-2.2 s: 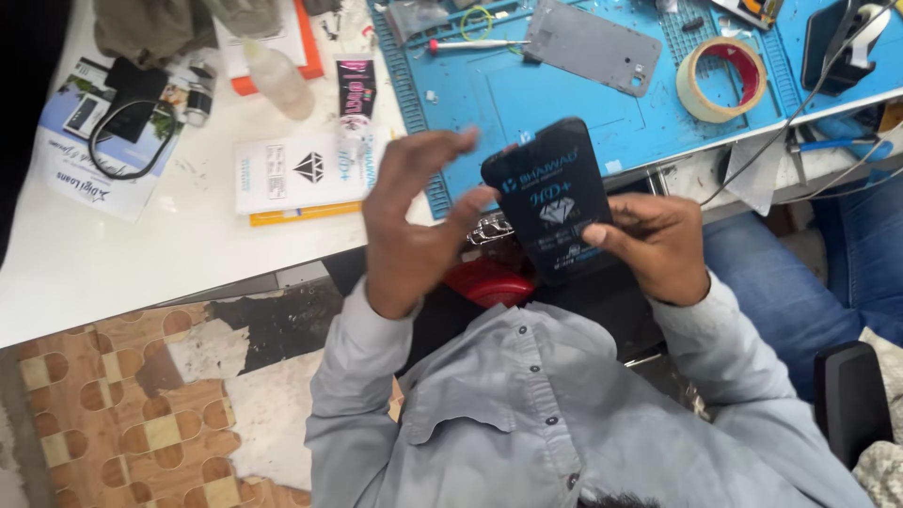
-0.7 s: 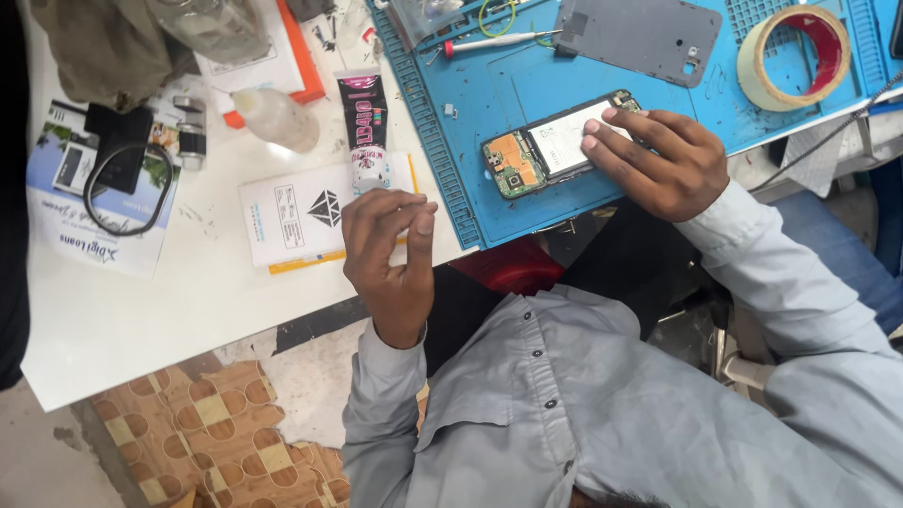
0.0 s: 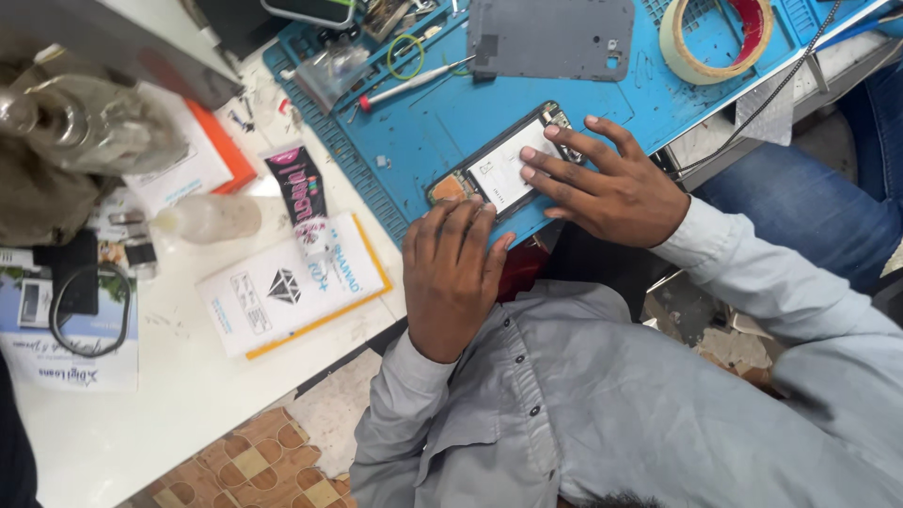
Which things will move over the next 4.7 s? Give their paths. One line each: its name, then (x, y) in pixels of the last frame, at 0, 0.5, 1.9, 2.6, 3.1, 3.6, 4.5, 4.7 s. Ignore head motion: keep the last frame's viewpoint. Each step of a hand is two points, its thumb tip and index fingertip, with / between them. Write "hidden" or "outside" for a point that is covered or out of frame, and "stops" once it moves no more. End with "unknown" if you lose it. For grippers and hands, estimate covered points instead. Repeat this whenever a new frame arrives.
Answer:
hollow phone mid-frame with silver rim: hidden hidden hidden hidden hidden hidden (646, 100) (699, 64)
left hand: (507, 235)/(490, 205) (544, 225)/(508, 181) (684, 469)/(676, 322) (359, 254)/(328, 253) (349, 303)/(321, 291) (365, 276)/(330, 268) (450, 261)/(421, 246) (450, 259)/(422, 245)
right hand: (551, 212)/(528, 173) (627, 113)/(617, 87) (715, 457)/(725, 315) unknown

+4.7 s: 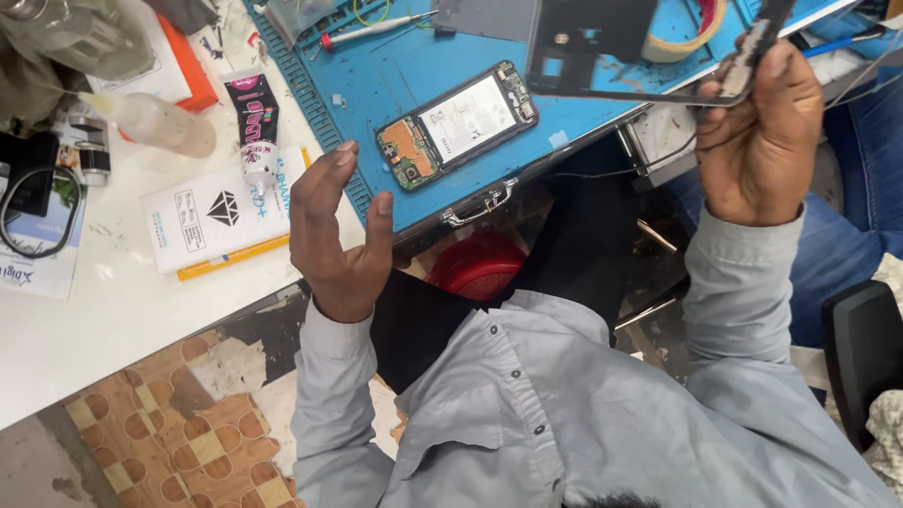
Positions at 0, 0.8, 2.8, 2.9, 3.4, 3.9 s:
hollow phone mid-frame with silver rim: (652, 42) (523, 115) hidden hidden hidden (252, 339)
left hand: (382, 191)/(345, 159) (472, 201)/(476, 132) unknown
right hand: (778, 59)/(748, 79) (627, 89)/(609, 75) (543, 161)/(523, 138) (542, 163)/(525, 143) (646, 110)/(642, 87) (558, 184)/(553, 157)

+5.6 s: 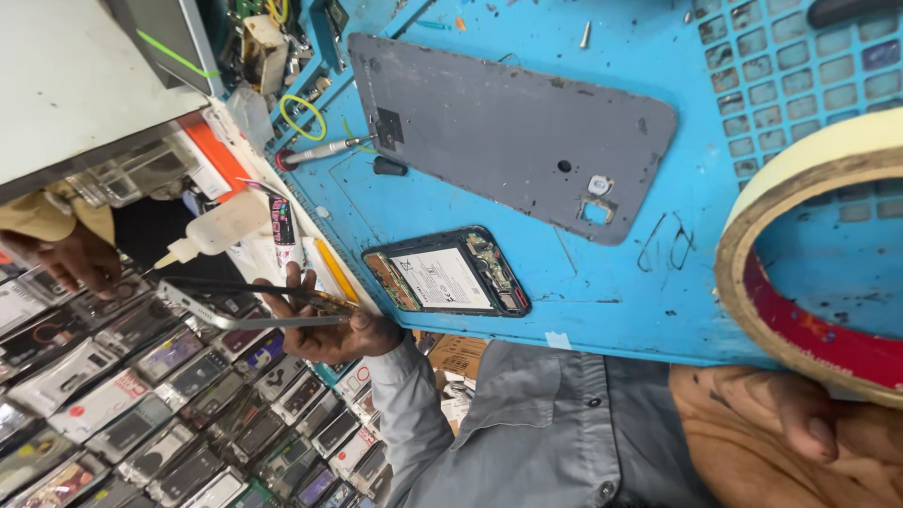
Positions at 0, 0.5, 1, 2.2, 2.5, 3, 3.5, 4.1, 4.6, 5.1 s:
hollow phone mid-frame with silver rim: (254, 303) (257, 291) (288, 284) (446, 261) (451, 261) (450, 267) (458, 265) (465, 265) (465, 267) (459, 270)
left hand: (351, 316)/(292, 304) (354, 310)/(302, 301) (382, 303)/(322, 300) (454, 300)/(398, 265) (452, 303)/(400, 267) (454, 309)/(409, 274) (455, 312)/(422, 279) (457, 316)/(426, 283) stops

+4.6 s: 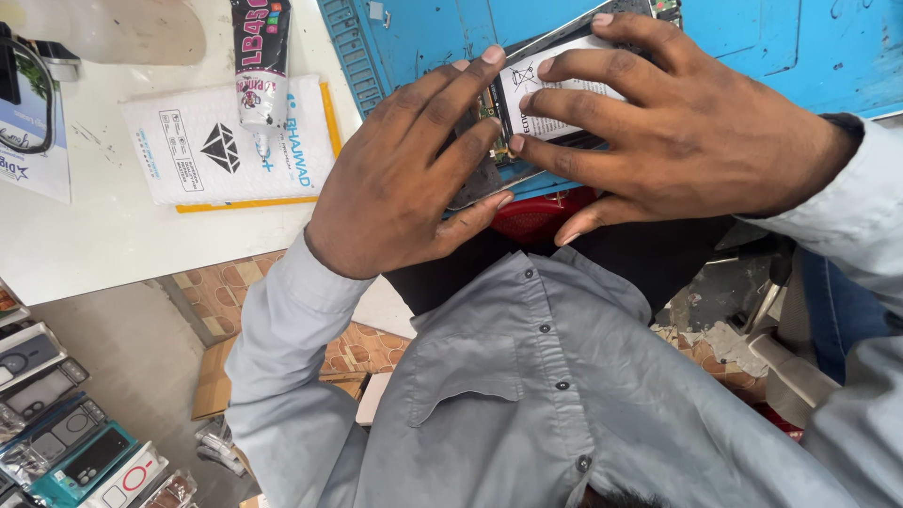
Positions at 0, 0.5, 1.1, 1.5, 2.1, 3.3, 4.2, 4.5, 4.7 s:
right hand: (574, 242)/(529, 139) (573, 238)/(535, 128) (581, 240)/(527, 131) (587, 243)/(533, 137) (579, 237)/(524, 120) (578, 224)/(529, 127) (582, 228)/(528, 131) stops

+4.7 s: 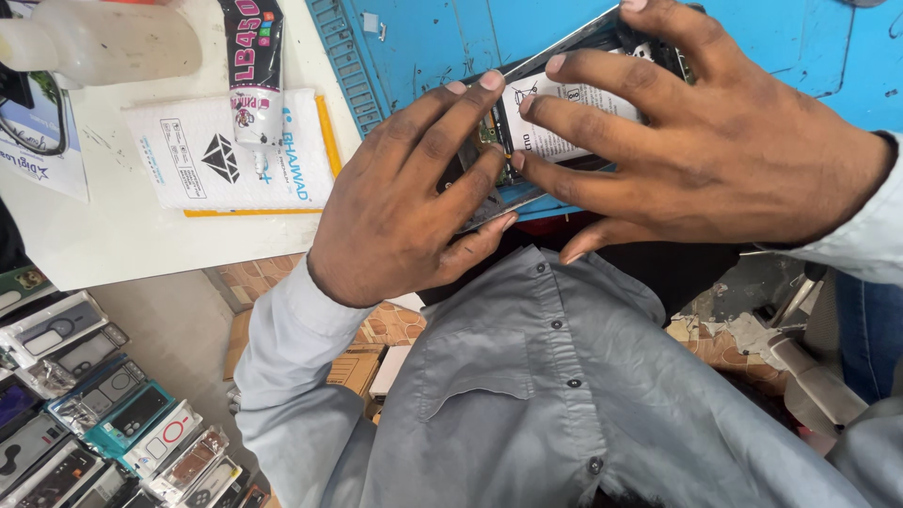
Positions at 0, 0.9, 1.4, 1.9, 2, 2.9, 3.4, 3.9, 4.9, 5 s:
hollow phone mid-frame with silver rim: (559, 116) (563, 109) (564, 90) (566, 98) (566, 99) (568, 95) (558, 99) stops
left hand: (509, 218)/(492, 153) (507, 213)/(495, 156) (528, 201)/(504, 131) (522, 205)/(502, 138) (520, 207)/(503, 140) (522, 207)/(499, 138) (514, 207)/(493, 130) (510, 213)/(478, 142) (524, 206)/(492, 142) (524, 206)/(491, 144)
right hand: (590, 252)/(531, 147) (604, 195)/(562, 132) (619, 200)/(579, 128) (603, 225)/(556, 124) (603, 231)/(559, 125) (600, 248)/(556, 130) (585, 261)/(517, 163) (592, 264)/(527, 158) (599, 232)/(534, 140) (604, 230)/(541, 135)

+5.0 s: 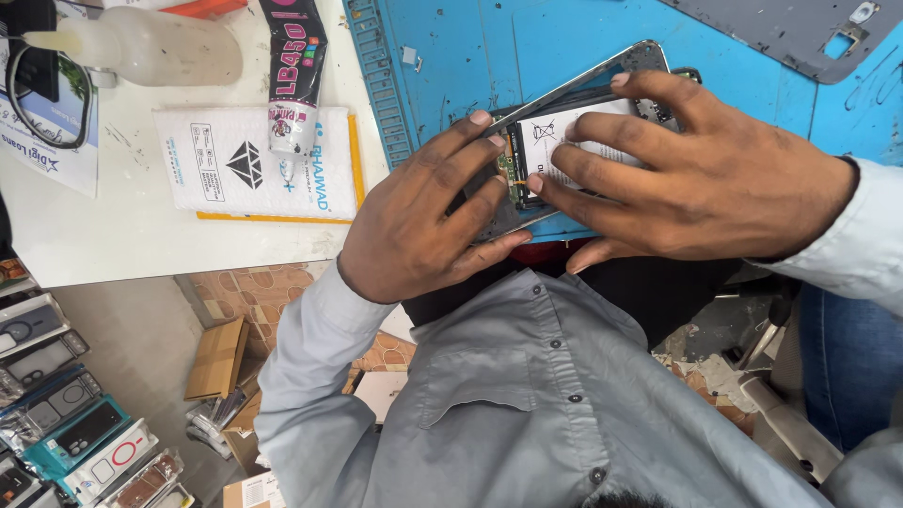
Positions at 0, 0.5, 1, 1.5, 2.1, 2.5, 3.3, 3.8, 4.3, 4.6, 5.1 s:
right hand: (597, 262)/(545, 171) (595, 262)/(547, 170) (586, 278)/(536, 177) (571, 241)/(555, 178) (561, 226)/(575, 187) (570, 240)/(571, 183) (569, 195)/(555, 178) (564, 193)/(558, 178) (567, 193)/(559, 178) (576, 194)/(555, 173) (586, 242)/(568, 168)

